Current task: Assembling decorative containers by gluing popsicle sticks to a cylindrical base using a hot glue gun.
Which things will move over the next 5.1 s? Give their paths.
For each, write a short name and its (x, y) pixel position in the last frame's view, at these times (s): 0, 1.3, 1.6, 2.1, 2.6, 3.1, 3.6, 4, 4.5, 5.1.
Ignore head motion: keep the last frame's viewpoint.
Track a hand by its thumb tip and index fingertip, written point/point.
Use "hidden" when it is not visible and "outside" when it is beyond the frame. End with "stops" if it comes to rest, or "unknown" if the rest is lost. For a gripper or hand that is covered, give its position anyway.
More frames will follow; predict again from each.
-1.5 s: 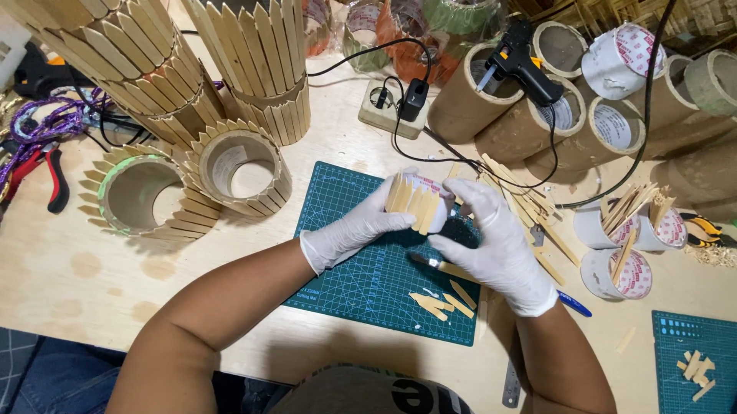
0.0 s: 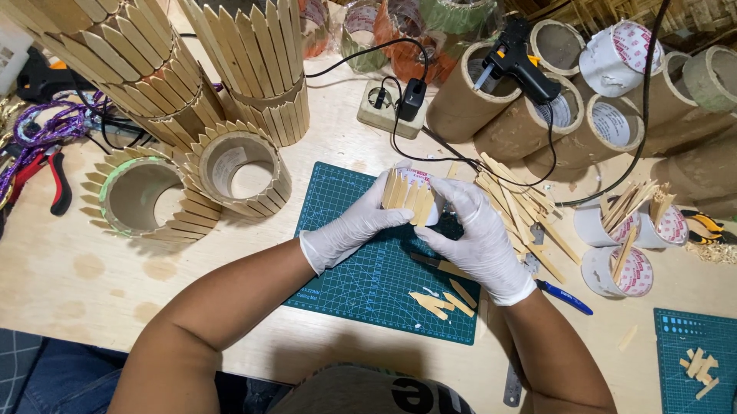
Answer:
white tape core partly covered with popsicle sticks: (412, 198) (413, 198) (413, 199) (413, 198) (412, 197) (415, 202) (411, 190) (409, 178) (402, 224) (357, 344)
yellow-handled utility knife: (454, 268) (454, 268) (454, 268) (454, 268) (454, 268) (454, 268) (454, 268) (460, 269) (526, 257) (432, 357)
left hand: (419, 218)/(412, 167) (420, 218)/(415, 169) (420, 218)/(414, 170) (421, 218)/(415, 171) (419, 218)/(414, 168) (416, 209)/(417, 166) (407, 197)/(412, 167) (397, 185)/(408, 170) (401, 280)/(412, 174) (332, 397)/(347, 287)
right hand: (415, 231)/(432, 175) (416, 229)/(434, 173) (418, 234)/(442, 172) (416, 229)/(434, 172) (416, 228)/(435, 174) (423, 235)/(442, 172) (468, 264)/(463, 252) (474, 282)/(463, 261) (528, 271)/(500, 242) (433, 365)/(425, 330)

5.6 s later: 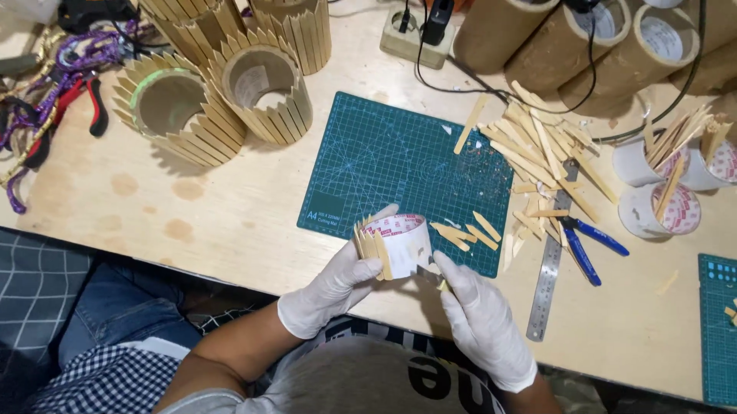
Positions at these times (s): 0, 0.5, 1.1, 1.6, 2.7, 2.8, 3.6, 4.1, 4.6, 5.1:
white tape core partly covered with popsicle sticks: (394, 245) (401, 250) (405, 250) (401, 235) (398, 231) (399, 232) (407, 196) (438, 82) (431, 90) (437, 96)
yellow-handled utility knife: (443, 284) (445, 285) (451, 285) (447, 272) (442, 261) (443, 262) (445, 222) (477, 105) (467, 97) (474, 105)
left hand: (379, 265)/(395, 207) (381, 263)/(408, 212) (389, 265)/(412, 213) (383, 252)/(406, 194) (381, 243)/(405, 198) (383, 246)/(407, 198) (399, 212)/(411, 163) (441, 80)/(438, 47) (430, 90)/(432, 69) (430, 90)/(443, 72)
right hand: (445, 294)/(443, 257) (460, 297)/(433, 264) (461, 307)/(441, 264) (458, 286)/(441, 245) (452, 273)/(433, 241) (453, 275)/(436, 242) (455, 234)/(440, 204) (480, 119)/(473, 66) (471, 115)/(463, 83) (471, 122)/(471, 75)

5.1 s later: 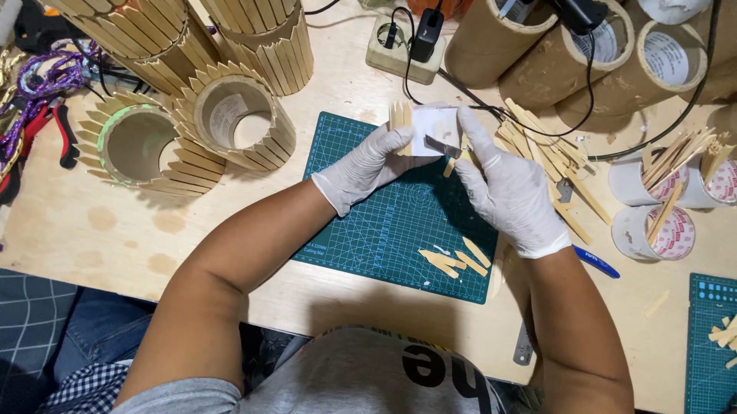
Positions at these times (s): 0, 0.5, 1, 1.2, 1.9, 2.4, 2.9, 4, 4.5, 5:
white tape core partly covered with popsicle sticks: (426, 130) (431, 144) (433, 148) (432, 147) (430, 144) (431, 151) (438, 143) (436, 147) (438, 147) (438, 152)
yellow-handled utility knife: (463, 155) (469, 162) (471, 158) (470, 162) (473, 178) (473, 178) (474, 163) (472, 171) (472, 173) (473, 163)
left hand: (419, 127)/(433, 102) (429, 142)/(449, 120) (423, 148)/(444, 127) (424, 147)/(445, 127) (414, 140)/(442, 121) (415, 147)/(450, 127) (421, 137)/(446, 122) (428, 136)/(449, 123) (424, 139)/(447, 127) (424, 143)/(447, 130)
right hand: (462, 161)/(461, 114) (469, 169)/(460, 119) (475, 162)/(462, 120) (474, 167)/(460, 122) (467, 190)/(471, 126) (471, 191)/(470, 126) (475, 174)/(474, 116) (472, 176)/(467, 125) (472, 177)/(470, 122) (476, 172)/(464, 131)

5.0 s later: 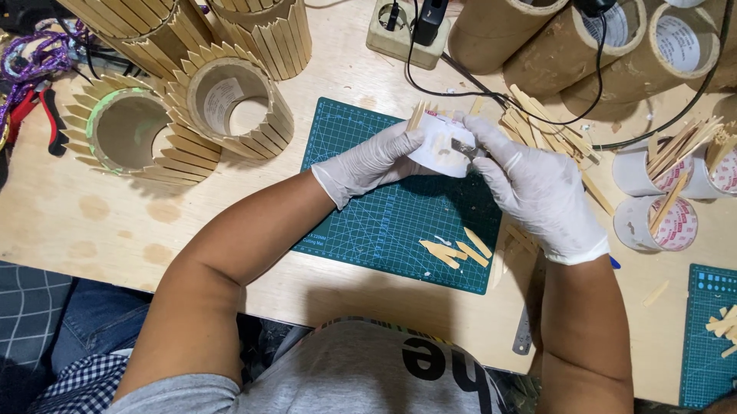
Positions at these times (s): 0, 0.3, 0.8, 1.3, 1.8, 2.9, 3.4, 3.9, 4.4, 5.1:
yellow-handled utility knife: (478, 153) (480, 159) (480, 166) (475, 162) (479, 149) (480, 159) (478, 144) (479, 163) stops
left hand: (427, 132)/(450, 118) (426, 134)/(450, 122) (436, 133)/(456, 117) (437, 133)/(451, 111) (441, 136)/(455, 110) (444, 135)/(457, 108) (447, 138)/(453, 97) (424, 123)/(443, 104) (423, 125)/(444, 105) (419, 127)/(442, 110)
right hand: (481, 162)/(469, 119) (482, 167)/(472, 121) (480, 169)/(477, 114) (477, 173)/(477, 115) (477, 157)/(471, 115) (474, 167)/(469, 115) (479, 153)/(468, 112) (474, 167)/(484, 103) (474, 169)/(479, 105) (477, 172)/(478, 110)

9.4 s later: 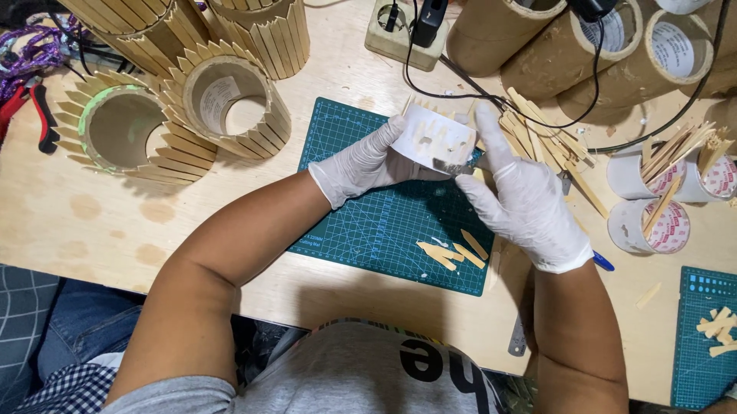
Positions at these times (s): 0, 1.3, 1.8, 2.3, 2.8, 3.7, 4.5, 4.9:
yellow-handled utility knife: (476, 174) (478, 169) (474, 168) (473, 168) (477, 170) (478, 171) (478, 166) (479, 159)
left hand: (410, 118)/(446, 114) (394, 114)/(445, 107) (393, 110)/(441, 108) (392, 109)/(443, 105) (394, 108)/(450, 112) (416, 102)/(449, 98) (411, 95)/(448, 105) (409, 95)/(447, 104)
right hand: (468, 178)/(482, 109) (476, 167)/(478, 106) (468, 172)/(482, 105) (466, 172)/(479, 107) (459, 182)/(481, 103) (471, 181)/(489, 107) (469, 171)/(469, 115) (472, 165)/(466, 121)

